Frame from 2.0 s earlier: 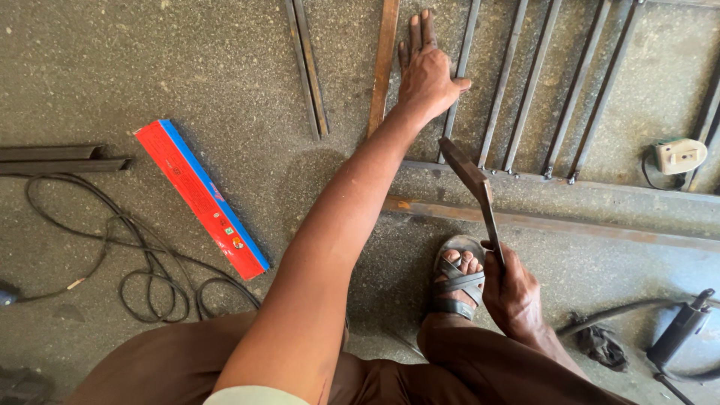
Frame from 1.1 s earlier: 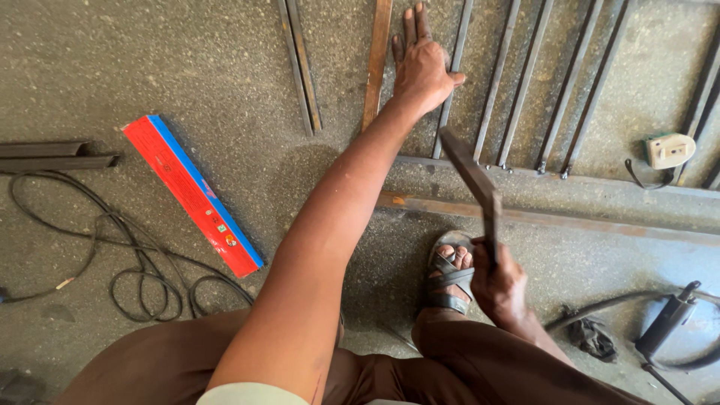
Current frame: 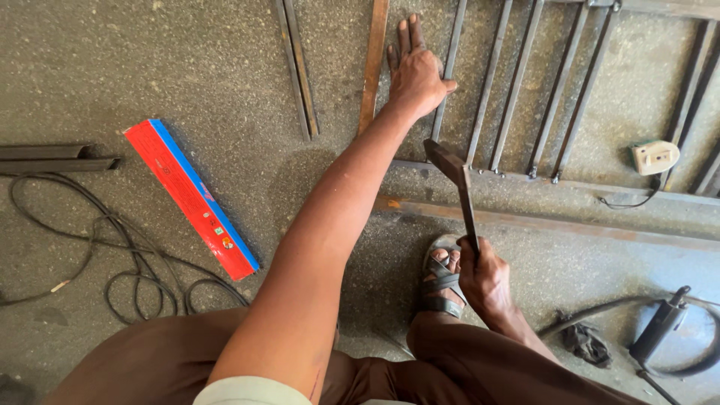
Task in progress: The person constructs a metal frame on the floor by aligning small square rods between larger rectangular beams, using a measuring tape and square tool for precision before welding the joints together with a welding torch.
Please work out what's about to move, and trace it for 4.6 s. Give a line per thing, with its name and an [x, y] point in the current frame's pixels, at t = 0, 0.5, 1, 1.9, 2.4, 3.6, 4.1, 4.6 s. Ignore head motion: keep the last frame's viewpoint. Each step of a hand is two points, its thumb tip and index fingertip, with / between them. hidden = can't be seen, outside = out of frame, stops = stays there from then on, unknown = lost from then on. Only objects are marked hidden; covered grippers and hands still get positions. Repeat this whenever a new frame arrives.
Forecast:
steel try square: [464, 186] [456, 190] [500, 245] [534, 272] stops
white and green tape measure: [655, 156] [655, 156] [655, 156] [655, 156] [651, 151] [638, 99] [670, 53] [661, 48]
left hand: [453, 83]/[432, 80] [452, 85]/[431, 81] [457, 89]/[433, 86] [439, 160]/[420, 145] [439, 155]/[417, 155] outside/[456, 33] [472, 1]/[443, 29] [470, 1]/[445, 33]
right hand: [466, 246]/[464, 245] [463, 247]/[461, 247] [506, 293]/[515, 290] [534, 297]/[551, 296] [634, 161]/[688, 132] [612, 94]/[607, 88] [633, 64]/[640, 54] [626, 57]/[626, 51]

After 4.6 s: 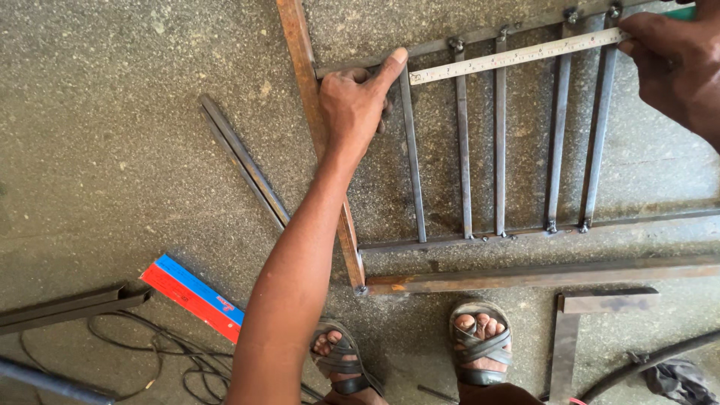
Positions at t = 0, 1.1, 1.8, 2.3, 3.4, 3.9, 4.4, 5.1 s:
white and green tape measure: [678, 16] [646, 217] [632, 219] [670, 209] [712, 207] stops
black welding electrode holder: hidden hidden hidden hidden outside outside outside [503, 305]
left hand: [397, 61]/[386, 94] [390, 58]/[388, 81] [393, 55]/[384, 76] [396, 49]/[386, 63] [421, 210]/[402, 196] [415, 218]/[399, 201] [412, 217]/[399, 202] [407, 215]/[393, 194]
right hand: [629, 39]/[627, 35] [628, 222]/[607, 206] [620, 218]/[596, 201] [621, 197]/[626, 183] outside outside [706, 333]/outside [470, 253]/[555, 175]

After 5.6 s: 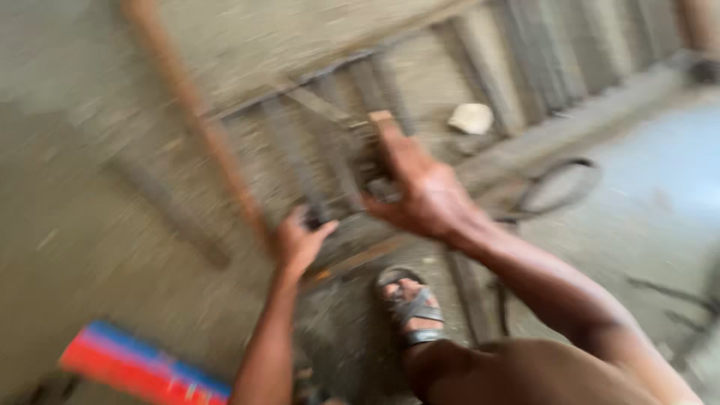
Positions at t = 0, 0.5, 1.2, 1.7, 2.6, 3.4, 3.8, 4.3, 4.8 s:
black welding electrode holder: [380, 163] [319, 187] [301, 198] [282, 239] [262, 213] [262, 209] [246, 209] [242, 207] [253, 210]
left hand: [330, 226]/[316, 219] [337, 218]/[322, 210] [335, 218]/[319, 210] [334, 218]/[318, 210] [328, 214]/[312, 206] [327, 215]/[305, 199] [323, 215]/[306, 208] [323, 219]/[307, 211] [322, 222]/[301, 204]
right hand: [363, 199]/[382, 113] [374, 189]/[388, 98] [367, 190]/[366, 98] [373, 210]/[340, 149] [356, 199]/[336, 123] [351, 203]/[330, 138] [348, 199]/[326, 123] [344, 204]/[320, 130] [344, 206]/[319, 135]

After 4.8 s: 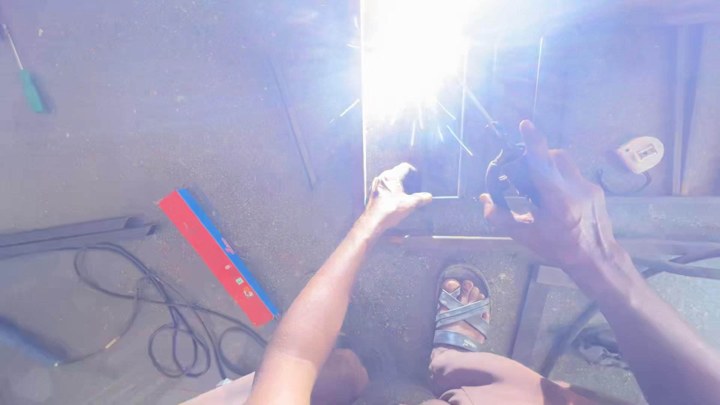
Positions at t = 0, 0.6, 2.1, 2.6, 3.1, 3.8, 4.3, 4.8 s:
steel try square: [539, 291] [539, 291] [539, 291] [539, 291] [539, 291] [538, 298] [384, 243] [386, 227]
black welding electrode holder: [512, 169] [509, 172] hidden [683, 359] stops
left hand: [428, 198]/[413, 171] [427, 198]/[414, 173] [427, 199]/[415, 184] [425, 198]/[416, 183] [423, 203]/[414, 188] [423, 202]/[412, 199] [412, 216]/[411, 198] [411, 207]/[411, 199]

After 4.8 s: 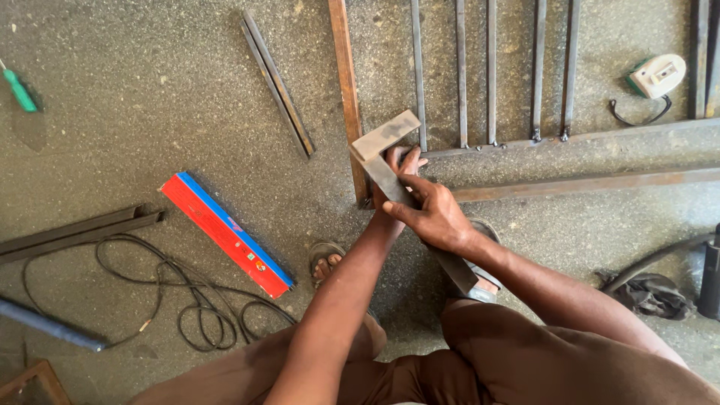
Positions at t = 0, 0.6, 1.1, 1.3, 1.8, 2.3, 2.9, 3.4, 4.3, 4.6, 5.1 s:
steel try square: [382, 174] [385, 172] [377, 177] [375, 181] [411, 180] [580, 244] [566, 234] stops
white and green tape measure: [658, 75] [658, 75] [658, 75] [658, 75] [658, 75] [658, 75] [654, 93] [496, 169] [609, 105] [599, 97] [592, 93]
left hand: [415, 157]/[414, 149] [419, 158]/[416, 151] [423, 159]/[419, 152] [419, 164]/[416, 156] [416, 158]/[414, 153] [433, 156]/[419, 154] [423, 160]/[414, 147] [473, 161]/[464, 168] [415, 145]/[402, 140] [420, 153]/[408, 148] [395, 140]/[386, 136]
right hand: [387, 210]/[400, 175] [389, 207]/[400, 175] [383, 209]/[395, 174] [387, 212]/[396, 182] [426, 225]/[439, 189] [547, 257]/[574, 266] [613, 105]/[644, 73] [478, 183]/[491, 161] [582, 126]/[580, 122] [574, 121]/[575, 120] [573, 123]/[572, 120]

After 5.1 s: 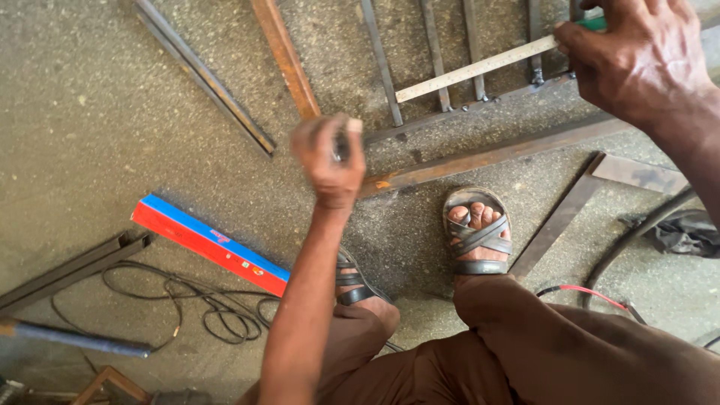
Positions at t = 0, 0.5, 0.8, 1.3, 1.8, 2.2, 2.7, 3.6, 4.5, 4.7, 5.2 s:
white and green tape measure: [592, 25] [594, 33] [591, 37] [588, 41] [582, 42] [584, 45] [590, 49] [594, 50] [597, 52] [593, 49] [589, 52]
short square steel rod: [200, 81] [193, 70] [203, 81] [366, 125] [367, 147] [408, 155] [386, 153] [351, 157] [392, 166] [335, 163] [393, 168]
left hand: [352, 124]/[341, 120] [247, 117]/[237, 130] [244, 115]/[234, 114] [372, 174]/[388, 174] [392, 192]/[409, 188] [403, 197]/[417, 200] [390, 202]/[405, 204] [382, 207]/[397, 204] [394, 215]/[406, 214] [376, 215]/[389, 210] [389, 217]/[405, 220]
right hand: [582, 49]/[580, 46] [580, 52]/[578, 49] [571, 49]/[569, 44] [570, 51]/[566, 49] [578, 53]/[568, 49] [579, 53]/[568, 48] [576, 52]/[572, 49] [575, 47]/[567, 45] stops

